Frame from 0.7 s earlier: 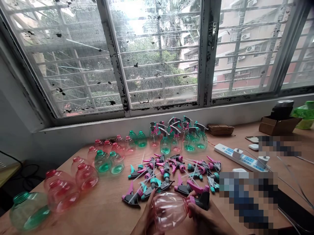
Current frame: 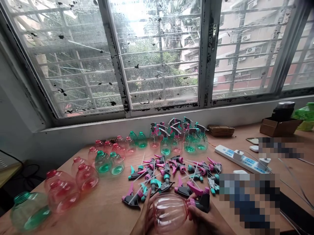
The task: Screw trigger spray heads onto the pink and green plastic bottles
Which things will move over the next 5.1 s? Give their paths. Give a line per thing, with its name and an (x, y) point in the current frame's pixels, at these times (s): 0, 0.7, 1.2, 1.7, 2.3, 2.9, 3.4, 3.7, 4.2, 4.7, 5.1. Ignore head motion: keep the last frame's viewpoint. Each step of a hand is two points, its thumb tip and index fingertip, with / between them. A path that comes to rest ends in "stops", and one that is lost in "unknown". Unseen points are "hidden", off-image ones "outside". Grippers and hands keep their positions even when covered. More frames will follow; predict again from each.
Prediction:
left hand: outside/(150, 190) outside/(155, 192) outside/(154, 191) outside/(153, 192) (160, 233)/(151, 190) outside/(151, 190) outside/(154, 192) (164, 234)/(154, 190) (166, 230)/(152, 189) (165, 234)/(152, 190) (163, 233)/(156, 193)

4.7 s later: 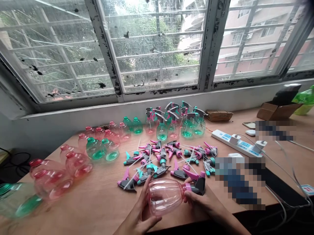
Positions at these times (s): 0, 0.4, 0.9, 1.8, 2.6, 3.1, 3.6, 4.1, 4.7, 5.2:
left hand: (159, 217)/(147, 176) (157, 217)/(150, 178) (157, 214)/(150, 177) (155, 214)/(151, 178) (153, 215)/(147, 177) (154, 217)/(149, 178) (155, 219)/(152, 179) (156, 216)/(150, 179) (155, 221)/(148, 179) (155, 223)/(149, 183)
right hand: (185, 191)/(185, 186) (185, 189)/(185, 184) (185, 190)/(186, 185) (184, 192)/(186, 187) (184, 195)/(185, 188) (184, 199)/(185, 191) (184, 197)/(184, 190) (186, 193)/(185, 193) (184, 198)/(184, 196) (181, 190)/(184, 199)

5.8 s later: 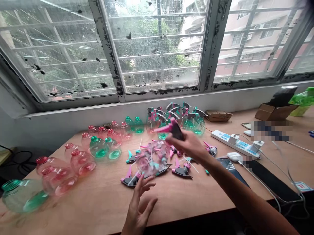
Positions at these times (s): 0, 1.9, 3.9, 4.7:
pink plastic bottle: (153, 159) (152, 132) stops
pink and black spray head: (174, 130) (150, 119) stops
green plastic bottle: hidden hidden (130, 199) (142, 197)
left hand: (153, 196)/(144, 174) (124, 135)/(113, 120) (137, 204)/(125, 177) (150, 211)/(140, 179)
right hand: (165, 139)/(170, 144) (160, 131)/(160, 127) unknown

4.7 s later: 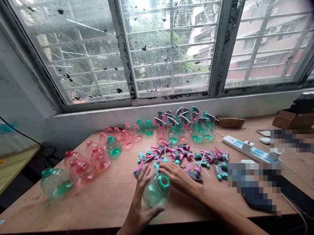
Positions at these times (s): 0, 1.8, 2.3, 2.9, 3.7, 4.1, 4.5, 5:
green plastic bottle: (157, 191) (184, 194) (183, 197) (182, 201) (182, 205) (185, 212) (177, 188) (177, 193)
teal and black spray head: hidden hidden hidden (211, 196) (213, 201) (222, 206) (212, 181) (209, 187)
left hand: (163, 206)/(154, 176) (186, 208)/(184, 182) (184, 151)/(183, 141) (180, 158)/(178, 150) (206, 168)/(205, 159) (193, 160)/(195, 153) (172, 196)/(164, 172) (175, 215)/(166, 177)

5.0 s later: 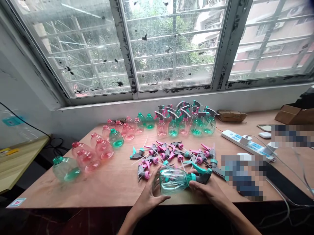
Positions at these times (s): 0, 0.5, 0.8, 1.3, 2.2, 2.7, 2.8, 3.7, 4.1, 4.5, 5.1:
left hand: (170, 197)/(163, 166) (169, 192)/(161, 164) (166, 189)/(161, 164) (169, 198)/(158, 163) (168, 198)/(161, 166) (168, 200)/(163, 167) stops

